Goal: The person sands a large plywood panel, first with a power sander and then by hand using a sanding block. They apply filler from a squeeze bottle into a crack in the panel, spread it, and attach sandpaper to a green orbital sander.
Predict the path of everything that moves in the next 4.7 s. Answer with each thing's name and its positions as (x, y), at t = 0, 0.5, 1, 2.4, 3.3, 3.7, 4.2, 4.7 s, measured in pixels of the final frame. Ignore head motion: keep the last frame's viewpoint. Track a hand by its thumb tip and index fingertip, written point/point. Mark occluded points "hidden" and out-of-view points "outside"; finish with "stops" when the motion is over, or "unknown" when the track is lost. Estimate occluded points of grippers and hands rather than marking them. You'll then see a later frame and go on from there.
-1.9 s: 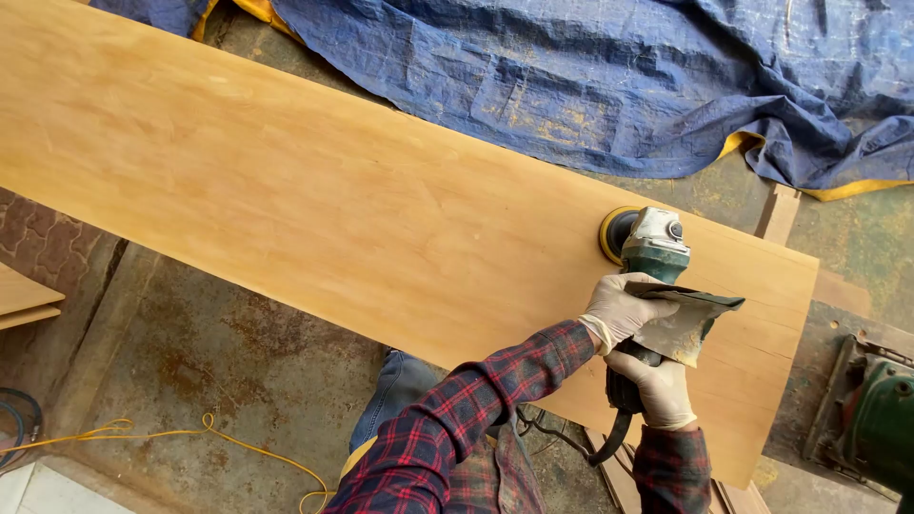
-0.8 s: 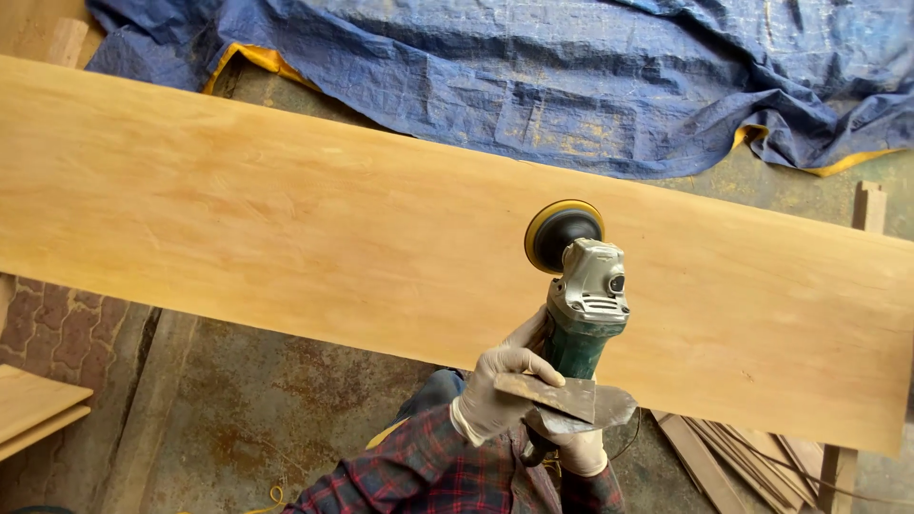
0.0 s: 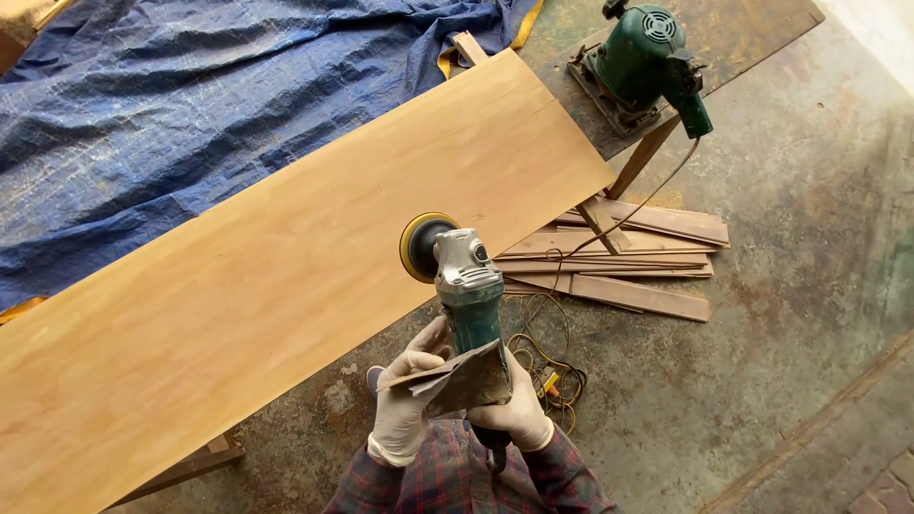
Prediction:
teal angle grinder with sanding disc: (468, 296) (555, 328) (603, 373) (573, 241) (584, 246) (609, 256) hidden hidden
large metal scraper blade: (468, 380) (573, 400) (618, 441) (430, 255) (465, 245) (497, 241) (479, 252) (478, 175)
small scraper with blue grip: (426, 377) (539, 373) (592, 408) (419, 239) (455, 230) (484, 231) (469, 249) (347, 204)
left hand: (453, 377)/(443, 367) (555, 381)/(549, 373) (604, 426)/(603, 416) (430, 250)/(428, 245) (463, 242)/(462, 236) (494, 237)/(494, 234) (475, 246)/(477, 245) (350, 204)/(346, 206)
right hand: (473, 415)/(469, 357) (564, 446)/(559, 414) (583, 468)/(589, 455) (559, 258)/(556, 257) (568, 265)/(580, 266) (590, 272)/(601, 275) (487, 251)/(485, 250) (485, 185)/(483, 183)

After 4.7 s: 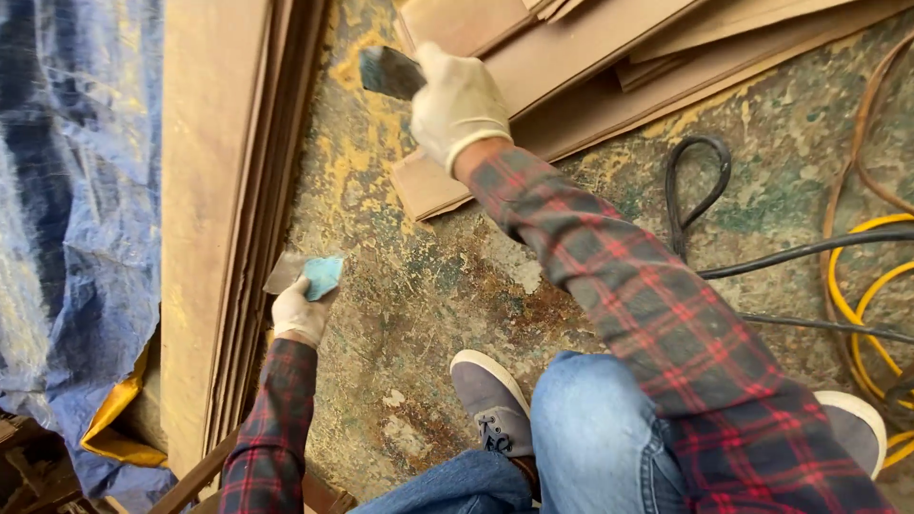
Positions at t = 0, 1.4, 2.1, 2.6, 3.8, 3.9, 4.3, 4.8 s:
large metal scraper blade: (394, 74) (342, 40) (377, 110) (356, 115) (369, 137) (371, 139) (371, 147) (376, 155)
small scraper with blue grip: (306, 274) (325, 231) (305, 239) (314, 165) (358, 162) (369, 165) (335, 211) (321, 188)
left hand: (305, 275)/(313, 271) (314, 230)/(308, 219) (310, 237)/(301, 229) (311, 177)/(298, 150) (352, 163)/(346, 145) (366, 166)/(361, 147) (321, 213)/(322, 197) (331, 182)/(321, 167)
right hand: (434, 80)/(429, 77) (369, 44)/(340, 11) (398, 94)/(402, 89) (375, 110)/(370, 110) (396, 156)/(394, 147) (396, 156)/(398, 151) (393, 140)/(397, 144) (398, 145)/(397, 145)

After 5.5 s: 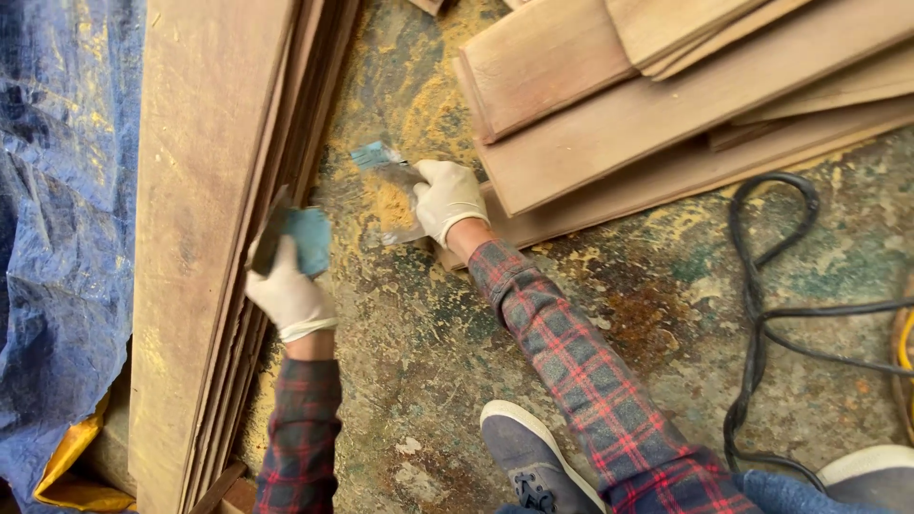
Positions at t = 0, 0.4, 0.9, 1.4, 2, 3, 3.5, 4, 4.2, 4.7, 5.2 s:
large metal scraper blade: (390, 193) (400, 202) (523, 290) outside hidden hidden hidden hidden hidden hidden hidden
small scraper with blue grip: (290, 237) (268, 227) (314, 234) (546, 468) hidden hidden hidden hidden hidden hidden hidden
left hand: (289, 239)/(281, 229) (263, 225)/(272, 210) (314, 232)/(299, 222) (526, 501)/(525, 470) unknown
right hand: (418, 183)/(417, 175) (433, 194)/(427, 177) (569, 278)/(561, 255) unknown

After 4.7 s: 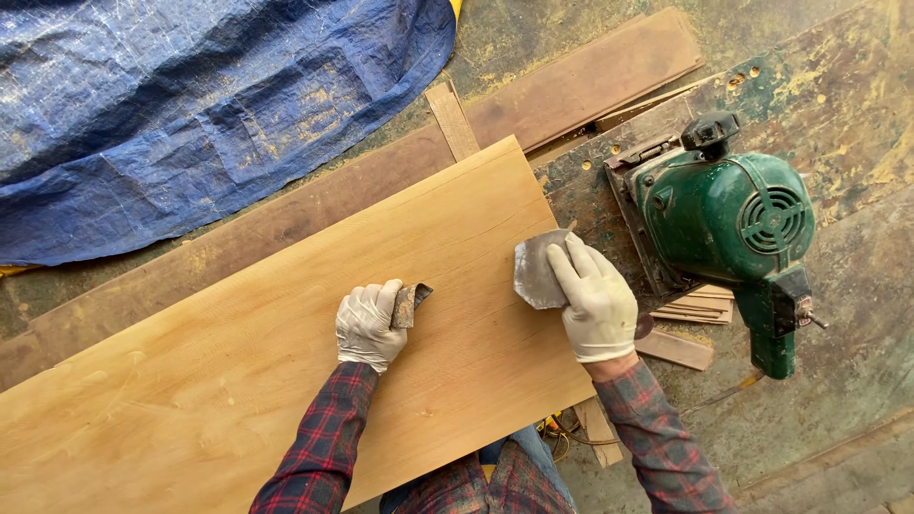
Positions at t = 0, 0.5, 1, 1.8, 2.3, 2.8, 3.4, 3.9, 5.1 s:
large metal scraper blade: (544, 268) (564, 262) (532, 239) (520, 254) (468, 199) (522, 292) (536, 308) (568, 332) (564, 319)
small scraper with blue grip: (410, 304) (409, 304) (404, 307) (406, 310) (405, 310) (409, 311) (410, 310) (410, 318) (384, 367)
left hand: (401, 301)/(397, 281) (404, 302)/(396, 283) (398, 306)/(391, 287) (399, 306)/(392, 287) (403, 308)/(394, 288) (402, 309)/(394, 291) (404, 307)/(395, 290) (404, 312)/(397, 298) (377, 367)/(369, 353)
right hand: (569, 282)/(549, 248) (587, 289)/(588, 251) (545, 258)/(548, 222) (545, 267)/(518, 237) (493, 207)/(462, 186) (548, 307)/(517, 279) (565, 319)/(531, 290) (591, 344)/(565, 320) (592, 331)/(562, 307)

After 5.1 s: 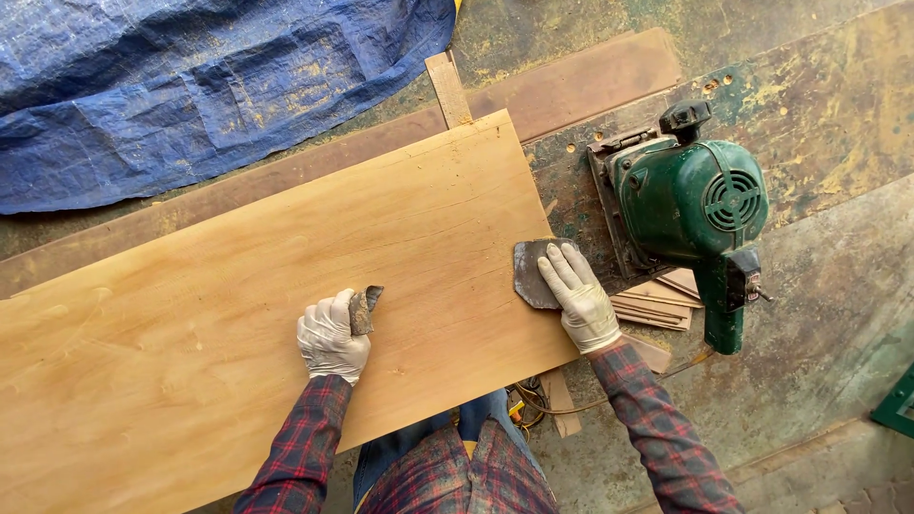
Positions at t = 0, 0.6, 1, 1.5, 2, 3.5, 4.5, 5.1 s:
large metal scraper blade: (543, 273) (546, 214) (526, 266) (536, 252) (536, 210) (546, 279) (549, 287) (546, 295)
right hand: (568, 287)/(542, 258) (574, 241)/(552, 197) (551, 293)/(530, 252) (561, 270)/(537, 238) (564, 239)/(541, 194) (565, 308)/(549, 271) (554, 317)/(549, 278) (550, 324)/(543, 285)

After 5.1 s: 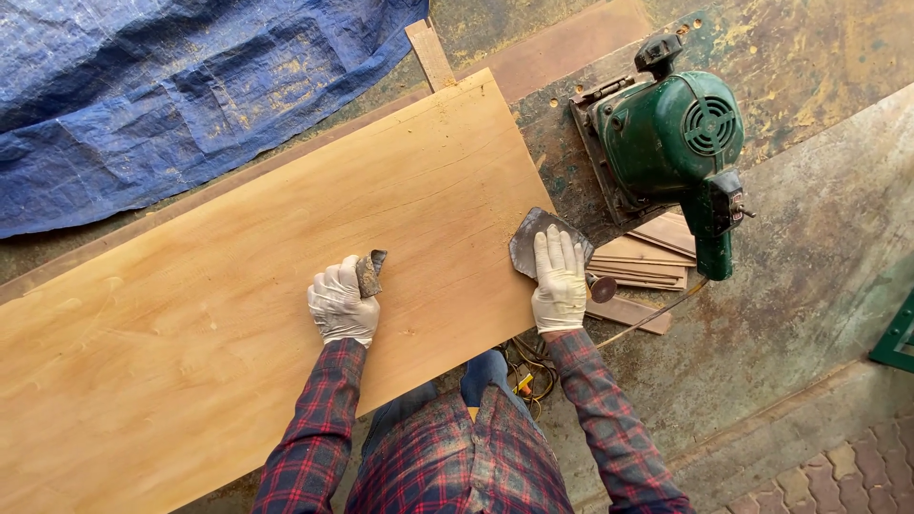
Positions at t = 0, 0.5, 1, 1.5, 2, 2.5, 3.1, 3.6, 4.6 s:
large metal scraper blade: (546, 244) (569, 251) (567, 194) (518, 246) (506, 267) (501, 253) (485, 237) (474, 198) (480, 171)
small scraper with blue grip: (370, 273) (371, 272) (371, 272) (373, 271) (372, 273) (371, 275) (342, 299) stops
left hand: (362, 276)/(354, 257) (362, 274)/(353, 255) (362, 275)/(353, 254) (363, 278)/(353, 254) (364, 281)/(354, 257) (364, 277)/(354, 257) (332, 305)/(323, 285) stops
right hand: (552, 273)/(542, 234) (574, 280)/(566, 241) (572, 219)/(564, 181) (534, 266)/(513, 233) (517, 291)/(503, 249) (508, 274)/(491, 240) (493, 256)/(468, 228) (477, 225)/(457, 191) (489, 196)/(470, 159)

